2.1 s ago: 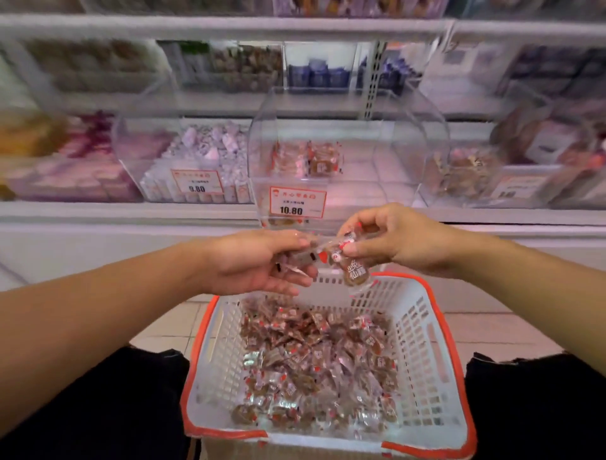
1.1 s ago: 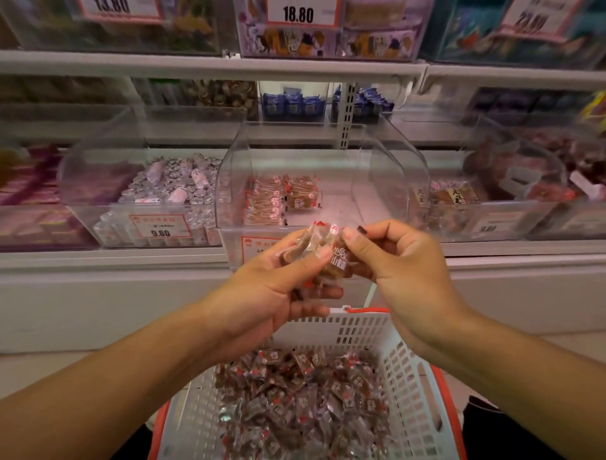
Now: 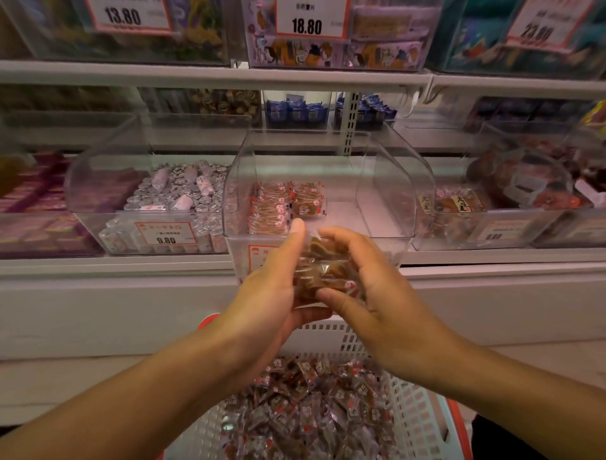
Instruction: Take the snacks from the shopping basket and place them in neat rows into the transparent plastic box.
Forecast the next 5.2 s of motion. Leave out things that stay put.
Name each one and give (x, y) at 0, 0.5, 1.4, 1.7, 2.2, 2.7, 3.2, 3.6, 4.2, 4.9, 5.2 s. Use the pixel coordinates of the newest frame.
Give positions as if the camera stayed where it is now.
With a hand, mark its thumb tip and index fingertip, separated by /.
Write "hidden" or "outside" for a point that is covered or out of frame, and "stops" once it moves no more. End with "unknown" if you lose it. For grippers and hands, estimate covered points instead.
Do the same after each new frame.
bunch of clear-wrapped brown snacks: (324, 272) (316, 267) (305, 207) (305, 208) (306, 206) (303, 207) (305, 210) (297, 227) hidden hidden hidden
left hand: (301, 226)/(344, 253) (292, 234)/(313, 240) (252, 218)/(255, 208) (252, 216)/(257, 209) (252, 215)/(258, 209) (252, 214)/(260, 210) (254, 213)/(262, 208) (302, 290)/(279, 303) (274, 448)/(233, 438) (295, 452)/(281, 457) (299, 427)/(298, 435)
right hand: (317, 288)/(314, 229) (306, 288)/(300, 231) (303, 222)/(299, 189) (302, 218)/(297, 189) (306, 225)/(313, 204) (302, 223)/(298, 181) (307, 224)/(306, 170) (354, 241)/(352, 274) outside/(367, 442) (305, 444)/(311, 437) (304, 450)/(310, 449)

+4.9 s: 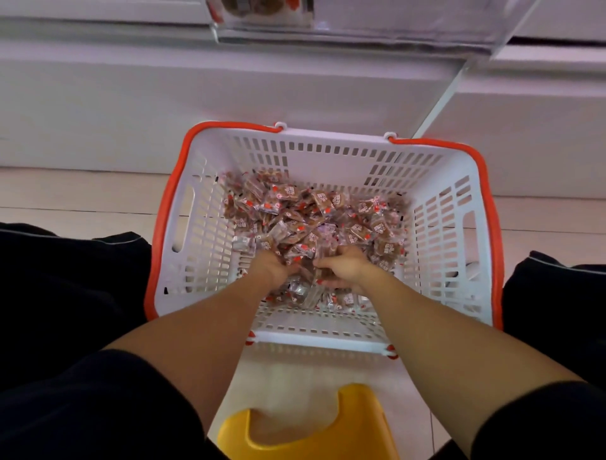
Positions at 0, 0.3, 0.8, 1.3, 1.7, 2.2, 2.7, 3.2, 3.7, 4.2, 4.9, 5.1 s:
bunch of clear-wrapped brown snacks: (305, 269) (313, 271) (318, 256) (339, 83) outside hidden hidden hidden outside outside outside outside
left hand: (303, 271)/(289, 273) (309, 252)/(307, 258) (320, 239)/(328, 243) (329, 125)/(360, 137) outside/(378, 27) outside outside unknown
right hand: (313, 266)/(321, 261) (312, 270)/(318, 270) (321, 245)/(327, 241) (337, 122)/(316, 83) (496, 7)/outside (446, 11)/outside (394, 42)/outside outside outside outside outside outside

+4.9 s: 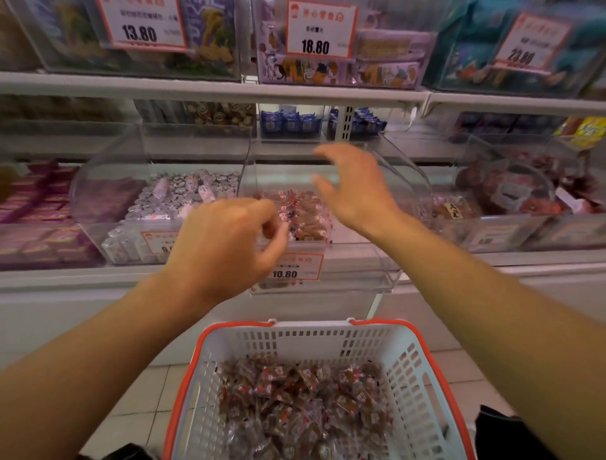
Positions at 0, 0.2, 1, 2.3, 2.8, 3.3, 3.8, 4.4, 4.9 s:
bunch of clear-wrapped brown snacks: hidden hidden hidden (319, 374) (336, 311) (336, 259) (335, 205) (308, 233) (309, 236)
left hand: (286, 224)/(269, 240) (310, 336)/(293, 338) (276, 439)/(265, 454) (301, 375)/(290, 366) (314, 315)/(328, 311) (339, 251)/(345, 243) (329, 197)/(328, 172) (273, 218)/(277, 209) (280, 225)/(286, 218)
right hand: (314, 172)/(315, 150) (352, 280)/(339, 274) (313, 453)/(343, 420) (333, 369)/(321, 363) (360, 307)/(342, 299) (350, 262)/(344, 227) (340, 228)/(335, 195) (318, 247)/(323, 235) (315, 253)/(313, 227)

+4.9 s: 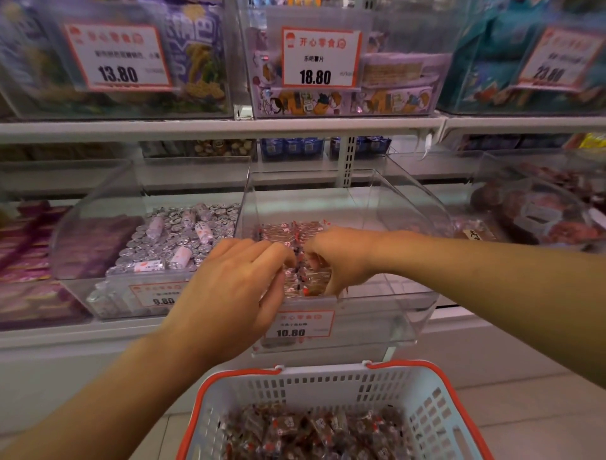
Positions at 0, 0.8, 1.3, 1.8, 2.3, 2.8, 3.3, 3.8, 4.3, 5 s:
bunch of clear-wrapped brown snacks: (316, 277) (332, 289) hidden hidden hidden hidden hidden hidden hidden hidden
bunch of clear-wrapped brown snacks: hidden hidden hidden hidden outside outside (341, 433) (366, 381) (369, 371) (369, 361)
left hand: (283, 279)/(290, 269) (312, 363)/(300, 367) outside outside outside outside (358, 430)/(386, 417) (374, 373)/(379, 350) (351, 320)/(399, 345) (389, 416)/(382, 350)
right hand: (324, 298)/(320, 268) (412, 298)/(389, 293) outside outside outside outside/(335, 448) (349, 392)/(340, 372) (410, 339)/(400, 322) (391, 370)/(377, 331) (378, 373)/(350, 313)

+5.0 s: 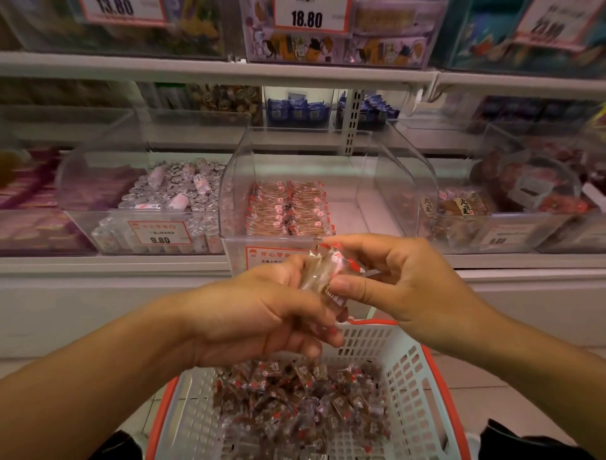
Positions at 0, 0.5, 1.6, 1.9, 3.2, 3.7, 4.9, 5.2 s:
bunch of clear-wrapped brown snacks: (328, 280) (333, 185) (307, 234) (312, 237) hidden hidden hidden hidden
bunch of clear-wrapped brown snacks: hidden hidden hidden hidden outside outside outside (307, 337)
left hand: (339, 324)/(345, 278) (317, 205)/(318, 177) (310, 250)/(298, 232) (304, 230)/(297, 219) outside outside outside (293, 371)/(323, 342)
right hand: (334, 289)/(318, 243) (328, 207)/(324, 177) (305, 261)/(312, 233) (306, 202)/(316, 207) outside outside (343, 451)/(332, 437) (326, 333)/(319, 313)

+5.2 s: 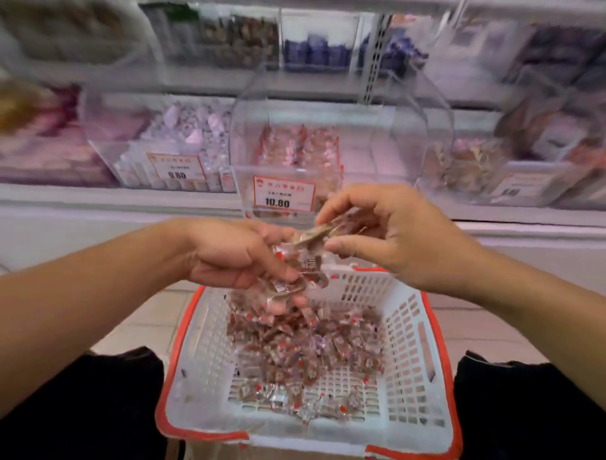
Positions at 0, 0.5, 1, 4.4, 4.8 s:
bunch of clear-wrapped brown snacks: (308, 256) (318, 195) (312, 178) (324, 187) (323, 187)
left hand: (295, 285)/(324, 267) (306, 170)/(357, 175) (331, 193)/(322, 157) (325, 184)/(325, 180) (325, 183)/(315, 171)
right hand: (325, 251)/(319, 232) (346, 212)/(344, 187) (342, 181)/(349, 155) unknown

